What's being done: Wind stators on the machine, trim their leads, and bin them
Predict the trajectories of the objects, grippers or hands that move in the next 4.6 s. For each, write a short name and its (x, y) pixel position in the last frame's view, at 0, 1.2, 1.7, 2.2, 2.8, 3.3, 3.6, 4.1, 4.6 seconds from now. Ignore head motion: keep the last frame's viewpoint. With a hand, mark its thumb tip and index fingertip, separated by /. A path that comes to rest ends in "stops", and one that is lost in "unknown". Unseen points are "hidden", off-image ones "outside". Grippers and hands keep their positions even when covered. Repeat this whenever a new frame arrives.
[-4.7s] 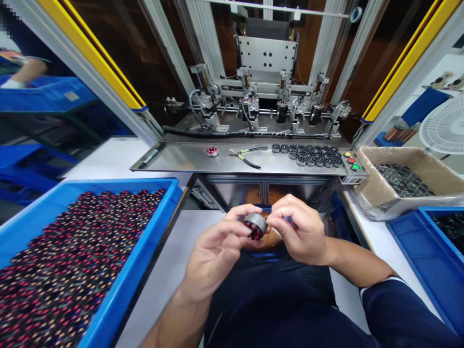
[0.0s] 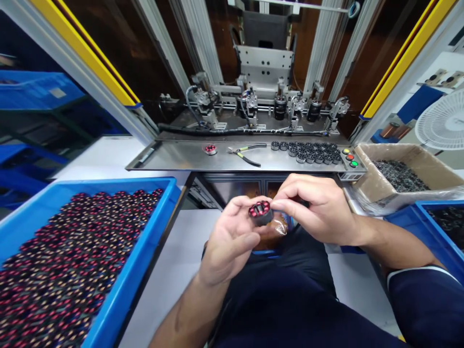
red-wound stator: (260, 213) (259, 213) (255, 207) (271, 221) (266, 216) (267, 221) (269, 228) (232, 220) (211, 220)
left hand: (254, 234)/(251, 210) (270, 227)/(247, 203) (253, 218)/(243, 194) (270, 238)/(259, 195) (271, 230)/(268, 203) (270, 235)/(269, 210) (266, 240)/(274, 220) (238, 233)/(230, 214) (222, 230)/(208, 211)
right hand: (270, 204)/(277, 214) (272, 197)/(280, 212) (264, 218)/(266, 231) (287, 222)/(263, 223) (278, 241)/(277, 217) (282, 219)/(287, 230) (288, 216)/(294, 224) (244, 162)/(244, 141) (244, 162)/(244, 149)

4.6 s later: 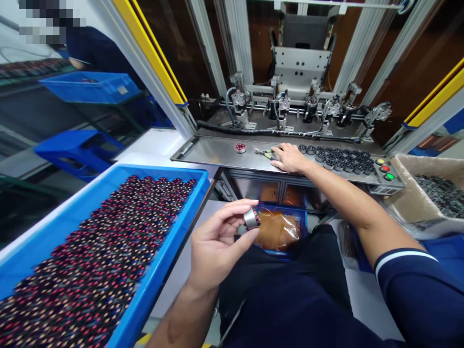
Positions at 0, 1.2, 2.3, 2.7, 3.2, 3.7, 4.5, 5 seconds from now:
red-wound stator: (251, 219) (270, 216) (272, 221) (275, 225) (277, 224) (280, 225) (277, 229) (277, 228)
green and black cutting pliers: (268, 155) (296, 243) (296, 242) (296, 243) (303, 226) (325, 256) (317, 256) (315, 255)
left hand: (258, 230)/(250, 210) (275, 227)/(269, 205) (271, 226)/(273, 218) (271, 232)/(274, 223) (277, 237)/(272, 216) (275, 231)/(287, 220) (270, 241)/(265, 227) (271, 241)/(269, 222)
right hand: (272, 163)/(273, 150) (292, 267)/(287, 227) (300, 255)/(290, 226) (299, 257)/(290, 222) (308, 245)/(294, 215) (335, 289)/(315, 240) (329, 293)/(305, 242) (328, 291)/(300, 244)

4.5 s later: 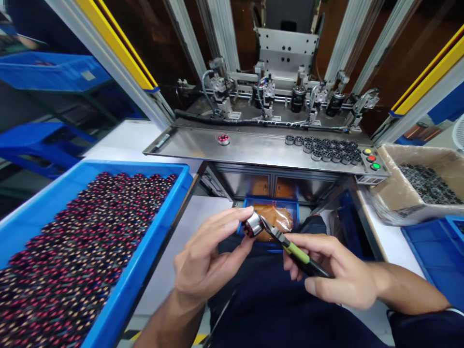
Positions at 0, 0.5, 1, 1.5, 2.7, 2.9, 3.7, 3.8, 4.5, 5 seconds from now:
red-wound stator: (253, 225) (253, 224) (251, 221) (216, 231) (108, 274) hidden hidden hidden hidden hidden
red-wound stator: (223, 139) (223, 139) (223, 139) (223, 139) (223, 139) (223, 139) (220, 137) (219, 134) (248, 200) (250, 202)
green and black cutting pliers: (295, 251) (294, 250) (297, 229) (263, 145) (260, 144) (258, 145) (258, 145) (258, 145) (264, 148) (264, 148)
left hand: (248, 237)/(235, 224) (249, 237)/(240, 219) (247, 235)/(231, 213) (198, 239)/(222, 206) (114, 277)/(123, 256) (124, 282)/(131, 268) (231, 141)/(223, 124) (231, 139)/(220, 121) (250, 212)/(212, 180) (255, 209)/(220, 196)
right hand: (307, 288)/(282, 237) (307, 286)/(278, 239) (303, 261)/(282, 225) (269, 160)/(263, 146) (261, 152)/(264, 144) (260, 152)/(263, 145) (257, 152)/(260, 146) (256, 151)/(260, 145) (262, 211)/(271, 220) (279, 236)/(277, 221)

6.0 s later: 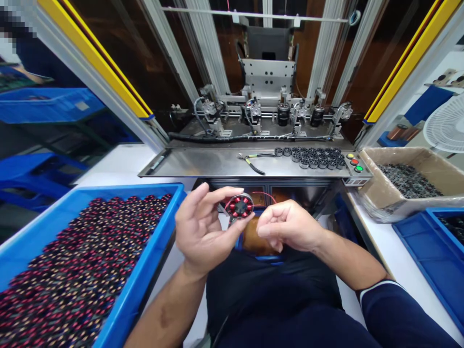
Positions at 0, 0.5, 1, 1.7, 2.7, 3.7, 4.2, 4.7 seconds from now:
red-wound stator: (240, 207) (238, 207) (250, 225) (253, 221) (247, 229) (245, 230) (245, 231) (245, 235)
left hand: (252, 214)/(207, 183) (245, 220)/(214, 182) (259, 237)/(232, 191) (262, 232)/(248, 205) (255, 233)/(248, 217) (257, 236)/(247, 216) (256, 236)/(250, 217) (253, 240)/(248, 219)
right hand: (255, 233)/(260, 234) (277, 233)/(273, 232) (260, 227)/(273, 235) (264, 237)/(269, 225) (266, 217)/(268, 225) (258, 238)/(261, 235) (267, 230)/(267, 231) (266, 244)/(262, 247)

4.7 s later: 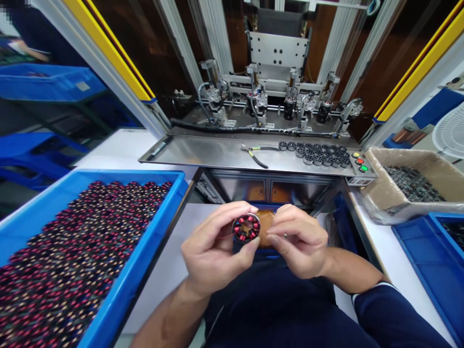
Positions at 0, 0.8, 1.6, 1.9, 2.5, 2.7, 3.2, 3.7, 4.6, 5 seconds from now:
red-wound stator: (246, 227) (260, 232) (261, 223) (261, 220) (262, 212) (263, 211) (263, 210) (268, 220) stops
left hand: (255, 233)/(251, 211) (268, 247)/(271, 218) (273, 236)/(258, 210) (276, 234)/(256, 206) (259, 219)/(265, 206) (262, 216)/(268, 209) (258, 230)/(252, 214) (253, 216)/(273, 226) (270, 235)/(259, 210) (268, 234)/(257, 208)
right hand: (269, 238)/(265, 241) (263, 259)/(257, 242) (282, 232)/(273, 229) (280, 222)/(272, 227) (276, 206)/(276, 217) (275, 205)/(276, 216) (276, 204)/(277, 214) (281, 220)/(278, 224) (277, 206)/(278, 219) (277, 206)/(278, 219)

